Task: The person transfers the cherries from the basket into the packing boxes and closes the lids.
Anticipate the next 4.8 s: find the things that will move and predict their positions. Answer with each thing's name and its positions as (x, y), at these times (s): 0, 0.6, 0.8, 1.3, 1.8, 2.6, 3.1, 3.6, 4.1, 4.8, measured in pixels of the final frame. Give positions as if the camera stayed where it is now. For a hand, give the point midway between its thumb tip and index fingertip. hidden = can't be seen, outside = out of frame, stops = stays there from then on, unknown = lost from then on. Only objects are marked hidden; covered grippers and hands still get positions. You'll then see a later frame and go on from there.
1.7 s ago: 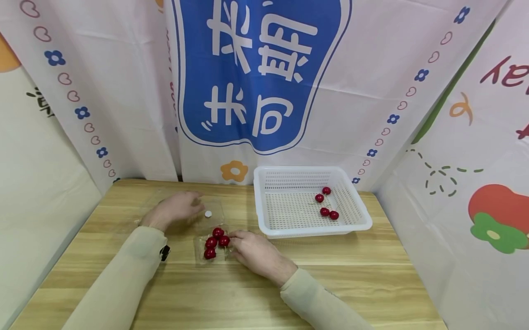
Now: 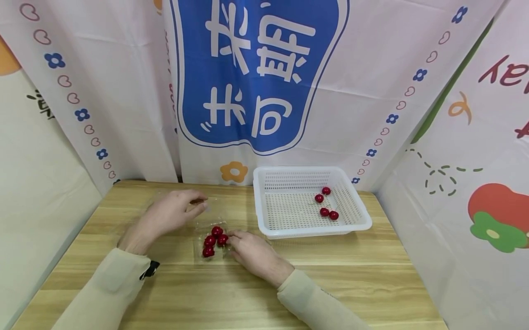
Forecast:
left hand: (202, 202) (209, 222) (211, 229) (214, 240) (212, 241) (211, 241) (206, 236) (195, 234) (191, 239) (191, 234)
right hand: (221, 246) (226, 246) (227, 246) (231, 245) (227, 241) (224, 239) stops

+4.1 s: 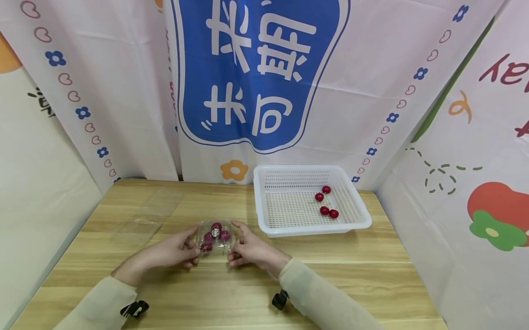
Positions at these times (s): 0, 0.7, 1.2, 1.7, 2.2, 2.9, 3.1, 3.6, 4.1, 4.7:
clear plastic box of cherries with sticker: (216, 237) (217, 235) (217, 236) (218, 237) (218, 237) (220, 235) (220, 235) (220, 232) (220, 223) (221, 206)
left hand: (191, 237) (192, 233) (192, 234) (194, 222) (195, 223) (206, 222) (216, 234) (215, 233) (216, 224) (216, 206)
right hand: (225, 234) (225, 234) (227, 233) (227, 232) (227, 233) (231, 232) (231, 232) (229, 234) (227, 229) (233, 221)

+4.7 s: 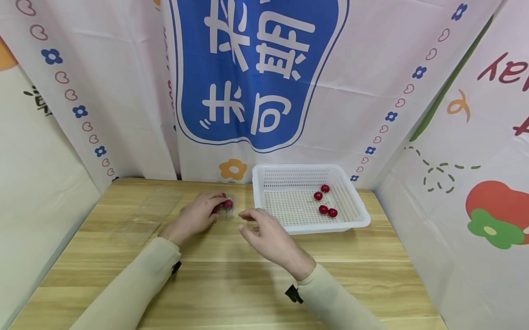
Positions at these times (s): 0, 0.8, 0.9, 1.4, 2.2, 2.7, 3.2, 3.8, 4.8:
clear plastic box of cherries with sticker: (220, 205) (224, 195) stops
clear plastic clamshell box: (146, 215) (146, 215) (146, 215) (146, 215) (147, 216) (145, 217) (144, 225) (160, 231) (204, 237)
left hand: (215, 206) (217, 195) (214, 196) (192, 197) (150, 212) (147, 219) (147, 219) (160, 222) (201, 227)
right hand: (232, 220) (236, 218) (237, 218) (241, 215) (253, 212) (257, 214) (259, 213) (263, 212) (268, 212)

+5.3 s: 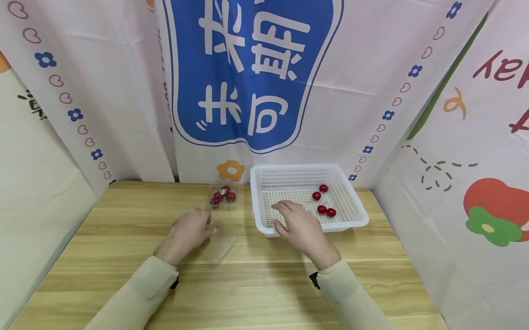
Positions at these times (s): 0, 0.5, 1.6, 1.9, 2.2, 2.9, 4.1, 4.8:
clear plastic clamshell box: (207, 238) (209, 231) stops
left hand: (204, 229) (206, 220) (212, 228) (212, 227) (212, 226) (211, 221) (214, 227) (214, 227)
right hand: (266, 213) (267, 213) (272, 211) (277, 208) (282, 206) (292, 202) (312, 203) (310, 210)

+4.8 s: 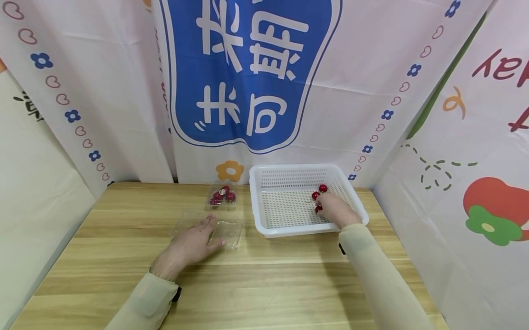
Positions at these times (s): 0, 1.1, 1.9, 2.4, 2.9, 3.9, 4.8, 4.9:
red cherry: (318, 209) (301, 203) (278, 204) (265, 204) (250, 210) hidden (232, 241) (232, 241)
right hand: (310, 211) (290, 207) (269, 206) (256, 206) (241, 212) (223, 235) (224, 230) (226, 225)

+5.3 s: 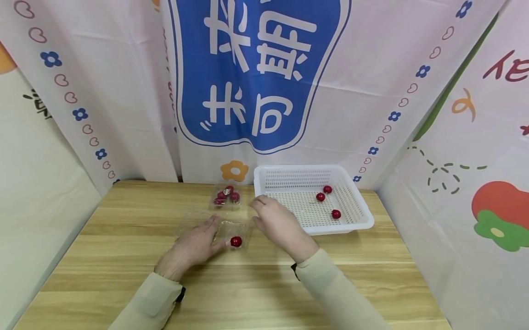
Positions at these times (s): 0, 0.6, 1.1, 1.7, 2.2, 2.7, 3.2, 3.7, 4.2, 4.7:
red cherry: (336, 214) (336, 214) (336, 214) hidden hidden hidden (332, 214) (324, 209) (314, 207) (301, 207)
right hand: (245, 212) (272, 206) (287, 204) (303, 203) (311, 204) (319, 208) (326, 218) (315, 212) (304, 208) (291, 208)

